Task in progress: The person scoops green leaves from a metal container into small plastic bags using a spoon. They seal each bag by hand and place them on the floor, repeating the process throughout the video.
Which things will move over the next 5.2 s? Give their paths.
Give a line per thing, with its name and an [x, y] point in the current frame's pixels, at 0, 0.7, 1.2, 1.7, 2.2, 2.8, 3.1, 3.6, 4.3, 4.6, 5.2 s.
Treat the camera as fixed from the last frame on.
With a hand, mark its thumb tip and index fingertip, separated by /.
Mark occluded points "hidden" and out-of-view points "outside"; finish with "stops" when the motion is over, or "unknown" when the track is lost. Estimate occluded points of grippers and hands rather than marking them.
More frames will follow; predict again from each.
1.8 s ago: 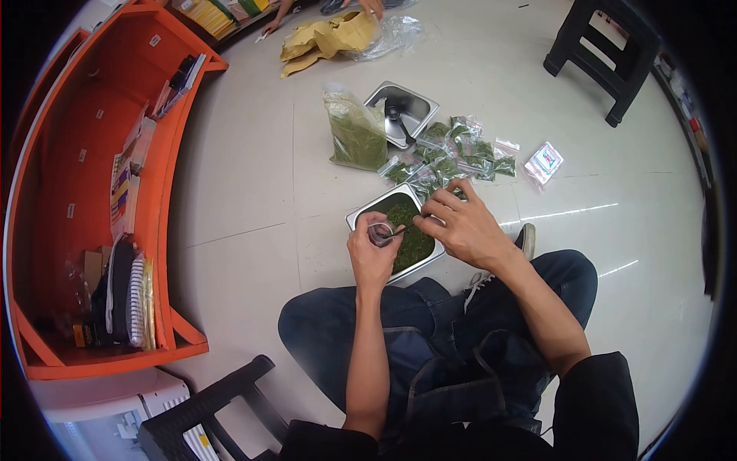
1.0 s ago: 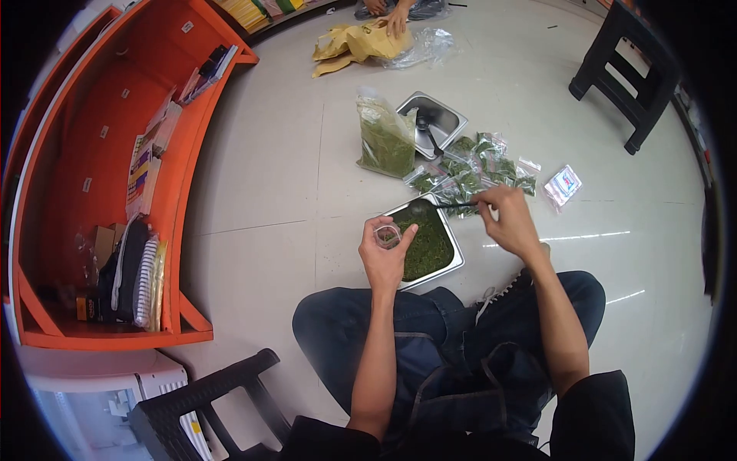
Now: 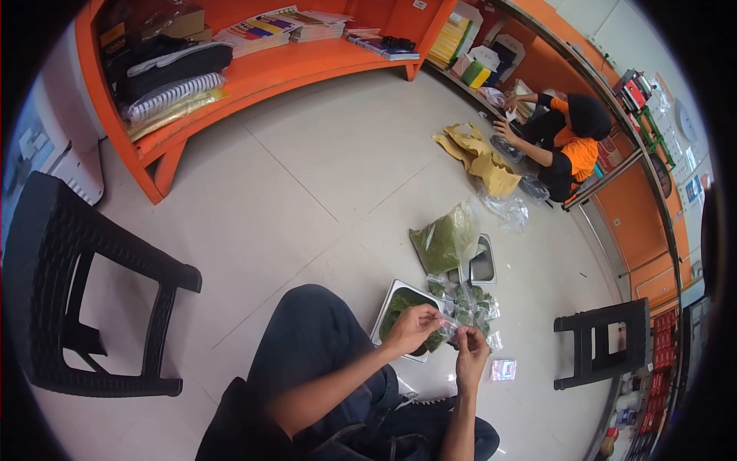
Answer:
left hand: [442, 322]/[441, 318] [443, 326]/[443, 323] [446, 327]/[446, 323] [448, 329]/[447, 325] [448, 334]/[449, 329] [451, 337]/[450, 332] [450, 337]/[450, 332] [452, 334]/[452, 331] [452, 333]/[453, 330] [452, 332]/[452, 329] [446, 331]/[443, 325]
right hand: [461, 329]/[458, 331] [459, 336]/[463, 333] [462, 339]/[463, 337] [461, 338]/[463, 336] [456, 341]/[459, 340] [451, 341]/[453, 338] [452, 340]/[455, 338] [455, 338]/[458, 337] [466, 338]/[467, 338] stops

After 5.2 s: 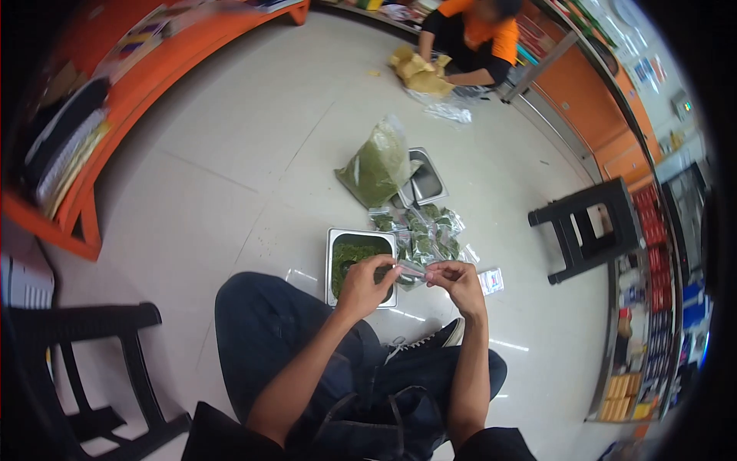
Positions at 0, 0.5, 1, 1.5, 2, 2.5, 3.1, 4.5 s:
small clear zip bag: [411, 273] [475, 257] hidden hidden hidden hidden hidden hidden
small clear zip bag: hidden hidden hidden hidden hidden hidden [490, 274] [525, 249]
left hand: [398, 270]/[394, 264] [393, 275]/[381, 276] [386, 269]/[380, 267] [390, 271]/[385, 269] [390, 273]/[385, 270] [390, 272]/[386, 271] [391, 272]/[385, 270] [396, 272]/[393, 269]
right hand: [430, 276]/[429, 267] [474, 260]/[478, 255] [472, 293]/[473, 283] [476, 287]/[475, 281] [476, 273]/[479, 274] [482, 270]/[484, 269] [482, 279]/[486, 275] [524, 250]/[529, 247]

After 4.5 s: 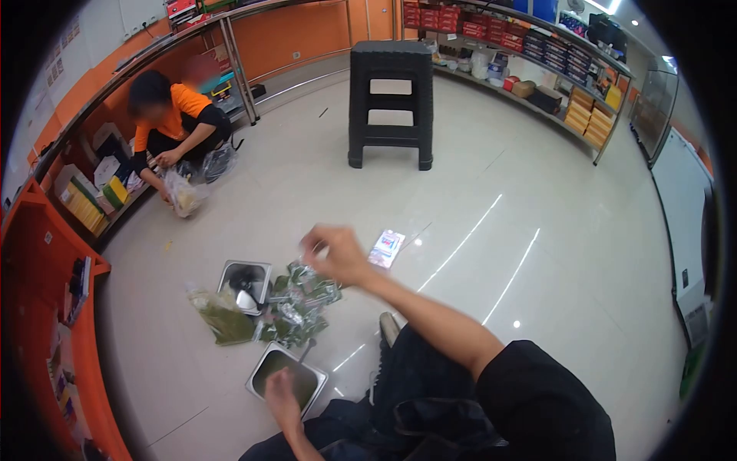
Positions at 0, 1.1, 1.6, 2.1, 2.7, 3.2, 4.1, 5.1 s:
small clear zip bag: [309, 256] [291, 366] [282, 369] [264, 380] [274, 374] [273, 377] [282, 380] [285, 382]
left hand: [283, 374]/[284, 370] [274, 381]/[273, 369] [267, 379]/[266, 374] [263, 382]/[263, 373] [275, 379]/[274, 371] [278, 378]/[279, 379] [287, 378]/[294, 381] [303, 386]/[300, 392]
right hand: [309, 257]/[309, 250] [286, 348]/[279, 346] [458, 373]/[463, 386] [285, 395]/[275, 389] [288, 384]/[280, 374] [296, 383]/[283, 370] [298, 382]/[298, 373] [299, 379]/[295, 374]

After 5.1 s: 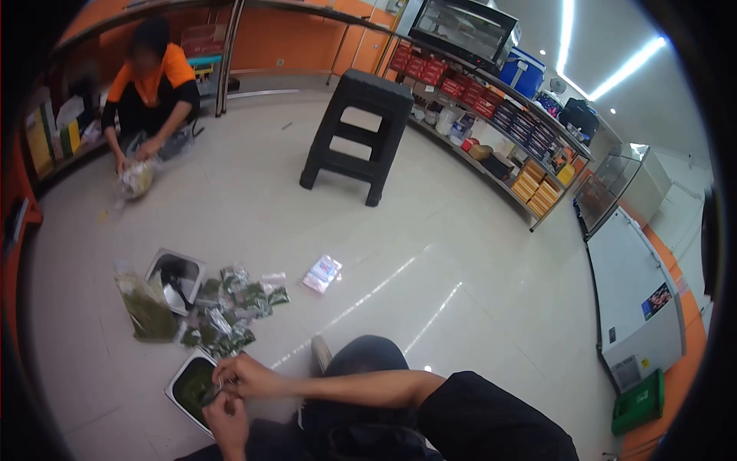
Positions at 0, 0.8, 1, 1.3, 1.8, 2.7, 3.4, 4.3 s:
small clear zip bag: [214, 393] [231, 393] [220, 395] [165, 409] [176, 406] [177, 400] [177, 402] [171, 406]
left hand: [234, 401]/[230, 406] [235, 399]/[224, 387] [220, 393]/[210, 390] [172, 395]/[170, 404] [176, 390]/[180, 394] [179, 387]/[182, 392] [177, 387]/[182, 393] [172, 391]/[173, 396]
right hand: [230, 392]/[225, 386] [236, 410]/[228, 405] [227, 398]/[223, 401] [222, 374]/[210, 357] [235, 372]/[223, 370] [234, 376]/[240, 373] [239, 390]/[238, 385] [235, 369]/[234, 374]

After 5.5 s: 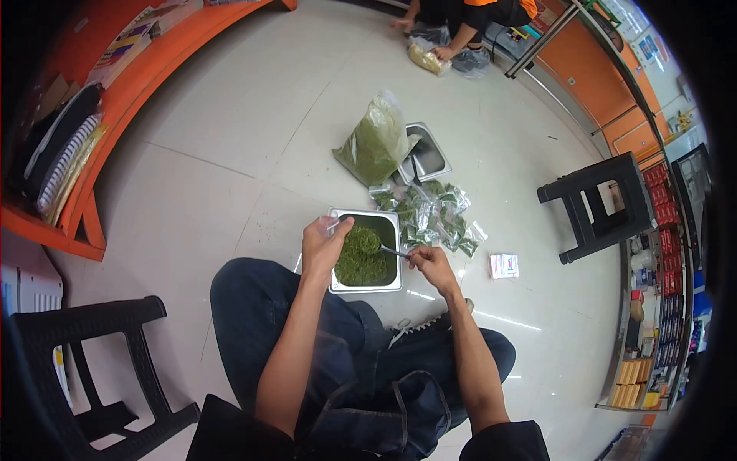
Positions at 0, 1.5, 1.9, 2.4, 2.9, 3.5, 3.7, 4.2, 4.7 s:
black long-handled spoon: [387, 249] [395, 254] [398, 249] [412, 238] [413, 245] [407, 250] [408, 251] [406, 251] [401, 256]
small clear zip bag: [334, 226] [334, 224] [344, 227] [360, 236] [365, 239] [372, 244] stops
left hand: [349, 221]/[335, 221] [359, 211]/[334, 217] [374, 228]/[340, 226] [363, 238]/[354, 225] [355, 242]/[361, 222] [368, 254]/[373, 230] [376, 257]/[374, 231] [371, 260]/[372, 236] [386, 262]/[379, 243]
right hand: [412, 258]/[408, 260] [412, 257]/[408, 260] [417, 253]/[413, 255] [440, 247]/[434, 246] [438, 253]/[433, 252] [433, 256]/[429, 252] [434, 258]/[430, 252] [433, 258]/[430, 254] [417, 271]/[412, 257]

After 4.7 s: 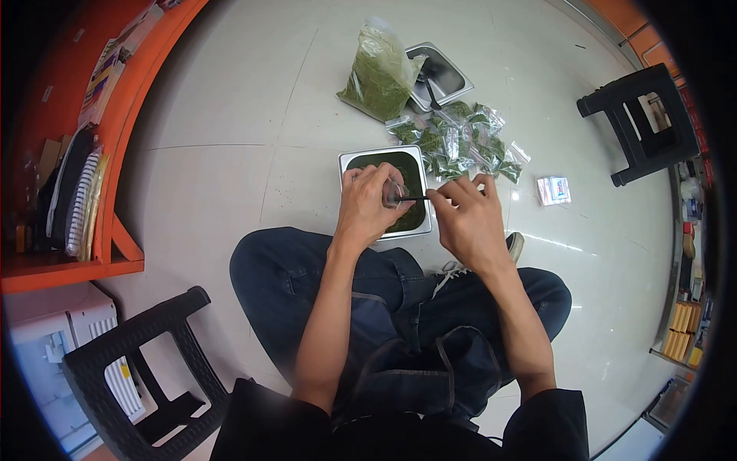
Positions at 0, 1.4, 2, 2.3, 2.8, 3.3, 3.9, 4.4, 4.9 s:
black long-handled spoon: [415, 198] [452, 172] [491, 186] [491, 186] hidden hidden hidden hidden hidden
small clear zip bag: [391, 194] [372, 183] [389, 187] [408, 180] [402, 183] [401, 181] [410, 189] [411, 190] [416, 185]
left hand: [410, 204]/[396, 185] [411, 183]/[384, 173] [418, 184]/[398, 174] [400, 175]/[401, 166] [390, 173]/[394, 167] [390, 181]/[388, 171] [403, 186]/[400, 186] stops
right hand: [446, 211]/[436, 195] [475, 183]/[470, 176] [402, 209]/[404, 187] [419, 186]/[415, 178] [424, 184]/[422, 177] [425, 183]/[424, 177] [422, 186]/[421, 183] [421, 191]/[419, 188] [423, 187]/[423, 183]

